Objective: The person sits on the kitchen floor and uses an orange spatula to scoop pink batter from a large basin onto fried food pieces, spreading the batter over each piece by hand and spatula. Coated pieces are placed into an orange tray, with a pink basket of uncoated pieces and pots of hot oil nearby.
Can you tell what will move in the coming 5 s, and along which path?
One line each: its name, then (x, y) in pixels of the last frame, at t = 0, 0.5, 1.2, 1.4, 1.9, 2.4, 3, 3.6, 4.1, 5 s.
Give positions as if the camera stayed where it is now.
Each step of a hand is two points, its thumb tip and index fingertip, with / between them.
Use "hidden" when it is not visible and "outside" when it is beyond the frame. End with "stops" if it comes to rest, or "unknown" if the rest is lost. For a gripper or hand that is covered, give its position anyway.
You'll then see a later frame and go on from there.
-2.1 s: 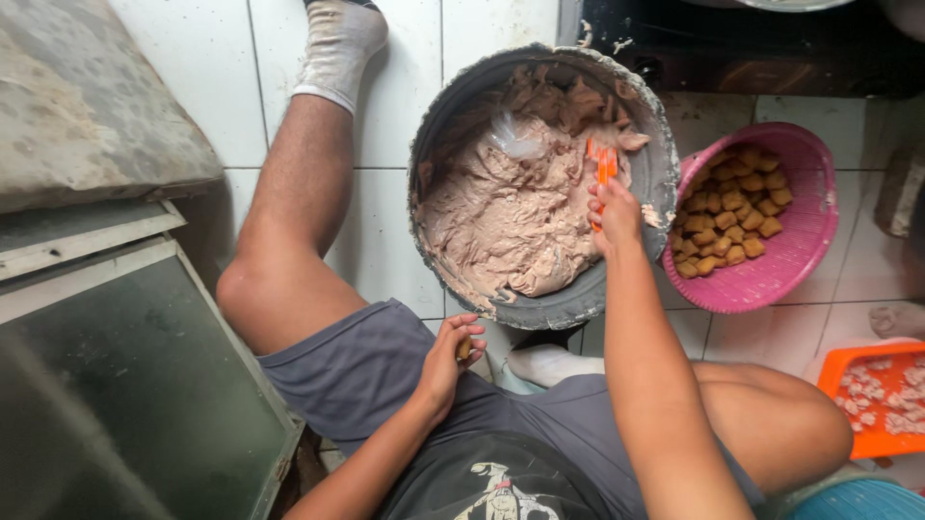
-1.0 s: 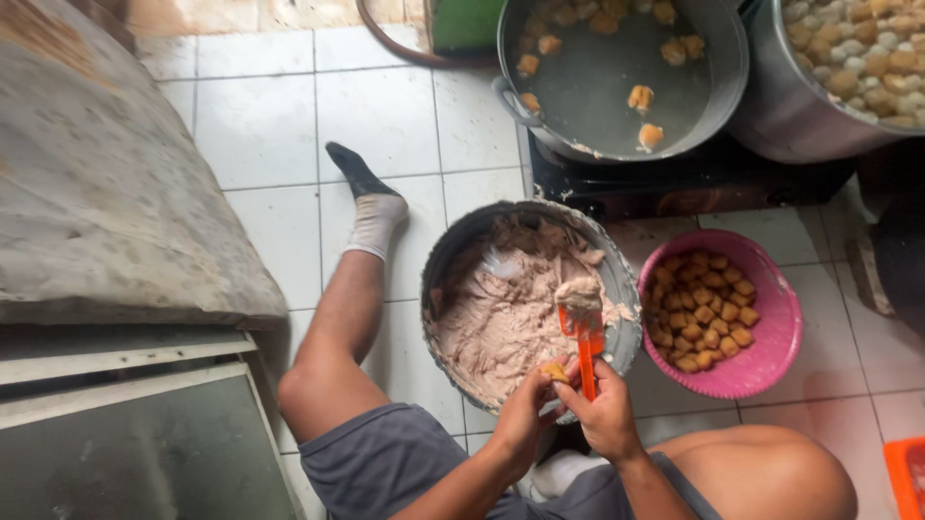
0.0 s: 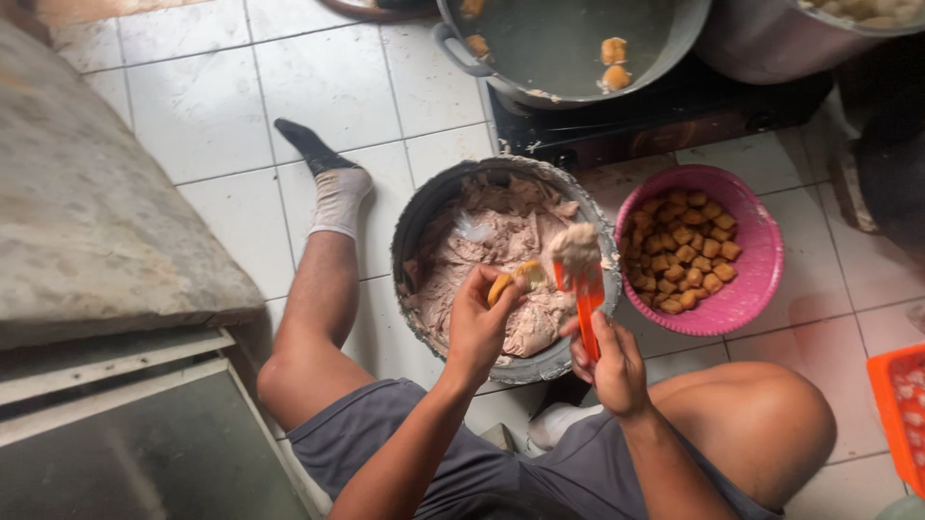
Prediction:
orange spatula: (585, 289) (571, 269) (556, 287) (561, 281) (666, 228) (687, 208) (679, 204) (697, 221) (491, 322) (569, 236)
fried tofu piece: (513, 282) (527, 253) (485, 231) (503, 257) (520, 204) hidden hidden hidden hidden hidden
fried tofu piece: hidden hidden hidden hidden hidden hidden hidden (647, 226) (592, 279) (484, 383)
left hand: (516, 282)/(508, 287) (524, 285)/(520, 234) (476, 239)/(486, 211) (498, 273)/(498, 240) (523, 205)/(525, 207) (472, 101)/(463, 98) (420, 298)/(426, 296) (476, 321)/(481, 317) (477, 373)/(487, 367) (483, 378)/(492, 363)
right hand: (598, 315)/(566, 331) (583, 291)/(582, 274) (584, 301)/(579, 277) (581, 299)/(576, 277) (668, 260)/(648, 246) (678, 236)/(650, 224) (638, 208)/(641, 206) (646, 221)/(656, 222) (498, 353)/(502, 342) (563, 241)/(556, 232)

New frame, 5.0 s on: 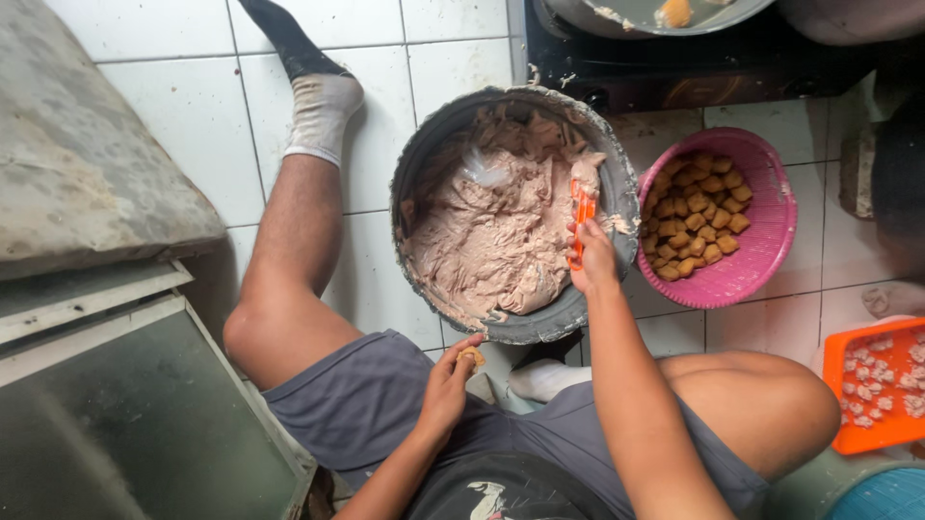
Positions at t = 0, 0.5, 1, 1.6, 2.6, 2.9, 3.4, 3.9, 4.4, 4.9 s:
orange spatula: (584, 209) (613, 242) (665, 239) (604, 239) (608, 237) (580, 258) (606, 233) (686, 207) (824, 212) (693, 205)
fried tofu piece: (471, 358) (552, 273) (627, 281) (524, 216) (528, 213) (543, 203) (514, 220) (604, 79) hidden hidden
left hand: (471, 355)/(480, 338) (556, 273)/(551, 259) (611, 282)/(610, 279) (528, 209)/(519, 210) (544, 229)/(479, 124) (516, 211)/(525, 141) (519, 242)/(478, 154) (591, 97)/(567, 72) (510, 210)/(528, 209) (447, 262)/(447, 272)
right hand: (576, 214)/(570, 202) (585, 288)/(596, 266) (645, 287)/(644, 269) (627, 267)/(607, 238) (628, 257)/(636, 227) (604, 279)/(610, 245) (617, 261)/(578, 262) (690, 235)/(647, 234) (793, 227)/(769, 228) (652, 190)/(673, 201)

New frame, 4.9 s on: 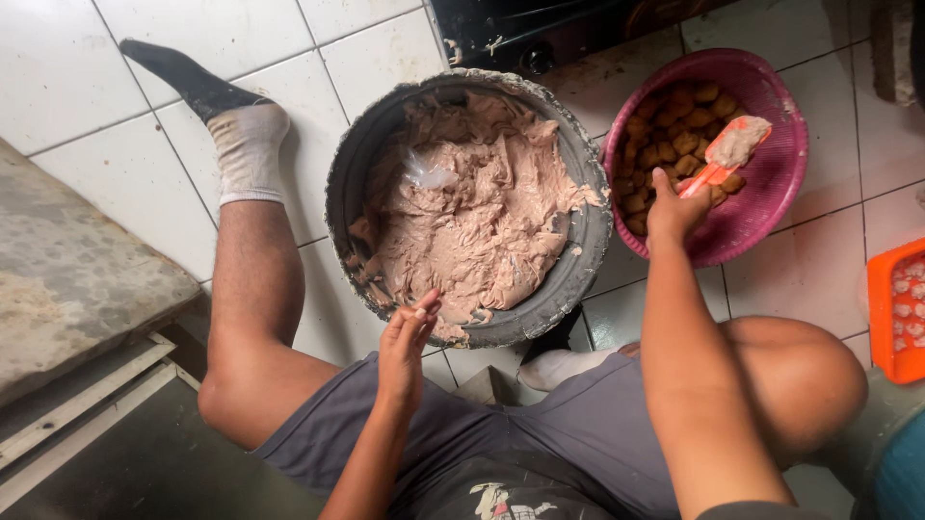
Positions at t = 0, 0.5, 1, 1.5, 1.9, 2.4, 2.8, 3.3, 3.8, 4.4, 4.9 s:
orange spatula: (714, 169) (717, 159) (584, 225) (573, 283) (560, 275) (511, 315) (527, 326) (509, 345) (553, 273) (633, 237) (785, 199)
fried tofu piece: hidden hidden (516, 285) (527, 356) (525, 360) (469, 335) (440, 361) (338, 364) (416, 311) outside hidden
left hand: (419, 311)/(421, 322) (465, 328)/(469, 306) (509, 296)/(515, 260) (528, 351)/(522, 347) (498, 346)/(512, 331) (458, 325)/(465, 312) (469, 365)/(439, 312) (373, 336)/(345, 329) (431, 312)/(415, 282) (437, 87)/(402, 47) (461, 291)/(447, 254)
right hand: (658, 159)/(688, 168) (652, 169)/(685, 169) (540, 289)/(561, 276) (545, 349)/(543, 329) (546, 338)/(536, 333) (539, 348)/(530, 327) (551, 344)/(551, 319) (536, 361)/(525, 332) (574, 308)/(539, 304) (647, 269)/(601, 270) (743, 189)/(726, 187)

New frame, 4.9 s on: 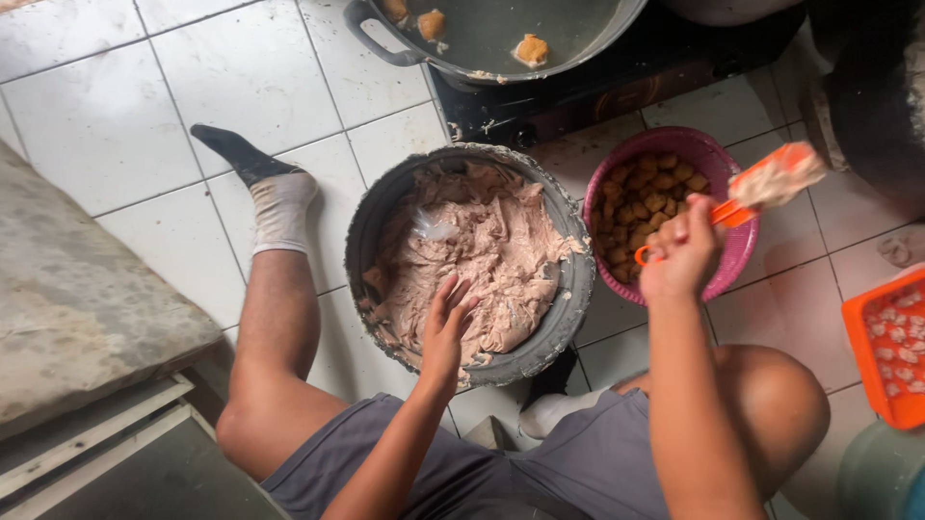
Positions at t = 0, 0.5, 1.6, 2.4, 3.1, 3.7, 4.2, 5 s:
orange spatula: (744, 202) (629, 199) (602, 266) (633, 267) (636, 264) (582, 313) (642, 255) (855, 178)
fried tofu piece: hidden hidden (564, 329) (594, 325) (469, 275) (506, 331) (468, 242) hidden
left hand: (467, 303)/(454, 274) (463, 367)/(465, 343) (542, 337)/(549, 324) (588, 363)/(537, 261) (475, 285)/(408, 243) (520, 340)/(444, 267) (473, 242)/(475, 235) (431, 285)/(435, 268)
right hand: (708, 196)/(695, 198) (588, 212)/(588, 201) (571, 344)/(573, 326) (649, 299)/(636, 261) (670, 291)/(653, 254) (599, 354)/(572, 332) (661, 306)/(632, 275) (796, 203)/(780, 216)

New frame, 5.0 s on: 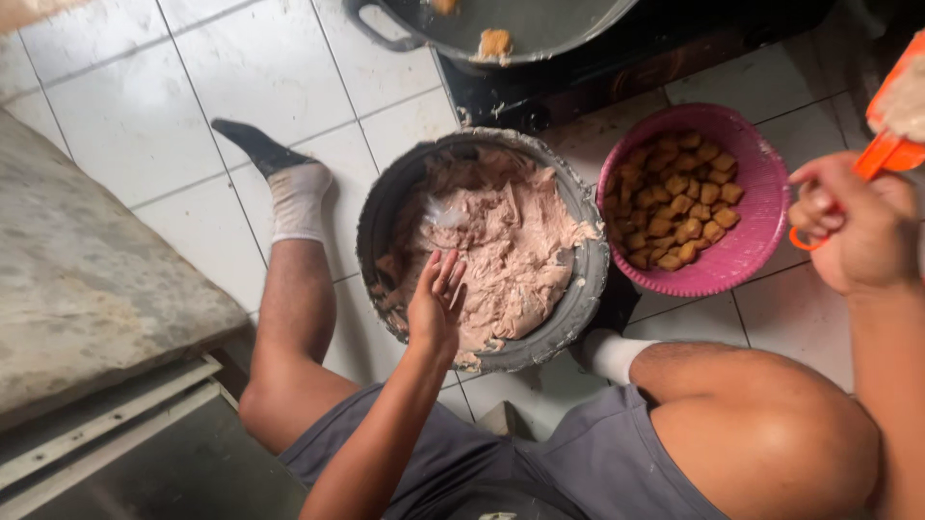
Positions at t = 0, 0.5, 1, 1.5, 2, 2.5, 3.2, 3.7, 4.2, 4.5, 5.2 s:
orange spatula: (889, 142) (672, 201) (674, 250) (513, 207) (558, 253) (528, 201) (570, 259) (561, 236) (573, 265) (555, 269) (567, 286)
fried tofu piece: hidden hidden (652, 324) (544, 351) (467, 370) (463, 385) (581, 365) (561, 328) (446, 261) (473, 266) (411, 297)
left hand: (431, 267)/(438, 250) (396, 341)/(396, 324) (552, 365)/(570, 342) (477, 376)/(495, 371) (461, 371)/(467, 359) (459, 379)/(463, 390) (578, 340)/(579, 342) (535, 313)/(555, 326) (446, 260)/(439, 270) (482, 307)/(452, 236) (440, 318)/(418, 277)
right hand: (820, 173)/(801, 187) (656, 229)/(664, 208) (660, 319)/(648, 303) (526, 245)/(513, 215) (549, 255)/(539, 253) (525, 215)/(517, 210) (583, 296)/(585, 305) (560, 319)/(568, 297) (602, 281)/(575, 306) (591, 292)/(577, 268) (614, 301)/(596, 274)

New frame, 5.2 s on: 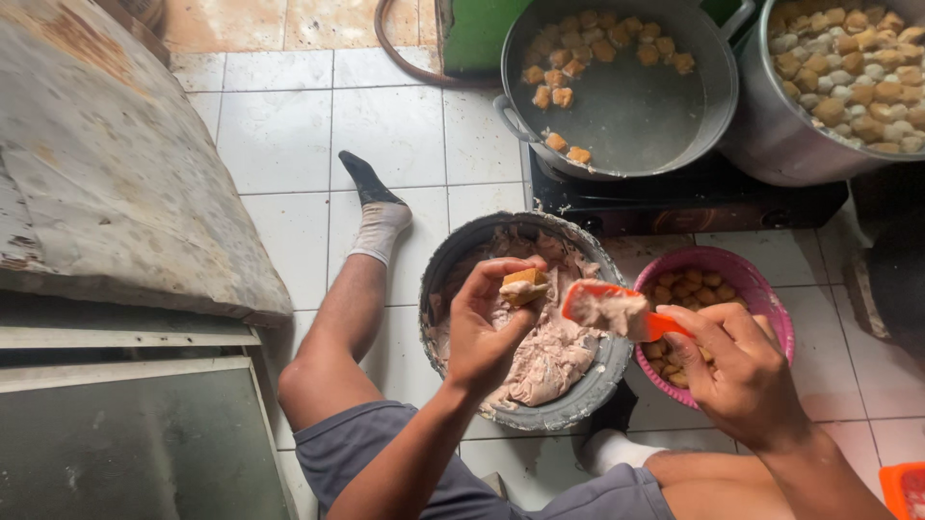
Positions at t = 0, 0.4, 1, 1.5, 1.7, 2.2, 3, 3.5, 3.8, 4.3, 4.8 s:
orange spatula: (636, 319) (649, 290) (688, 252) (882, 265) (798, 313) (714, 318) (652, 265) (633, 280) (625, 293) (610, 284) (607, 291)
fried tofu piece: (523, 285) (502, 272) (563, 154) hidden hidden hidden hidden hidden hidden hidden hidden
fried tofu piece: hidden hidden hidden hidden hidden hidden (605, 311) (587, 331) (561, 280) (570, 281) (540, 280)
left hand: (540, 308)/(535, 271) (513, 296)/(515, 273) (546, 170)/(558, 170) (503, 292)/(515, 285) (512, 334)/(520, 323) (501, 377)/(509, 370) (597, 320)/(601, 301) (583, 330)/(584, 320) (556, 286)/(549, 290) (563, 304)/(547, 260) (554, 296)/(549, 263)
right hand: (672, 341)/(664, 312) (669, 325)/(649, 313) (701, 291)/(671, 281) (850, 305)/(830, 295) (756, 323)/(748, 328) (685, 326)/(698, 321) (620, 321)/(605, 320) (608, 321)/(601, 320) (630, 313)/(602, 333) (624, 300)/(618, 280) (629, 311)/(627, 282)

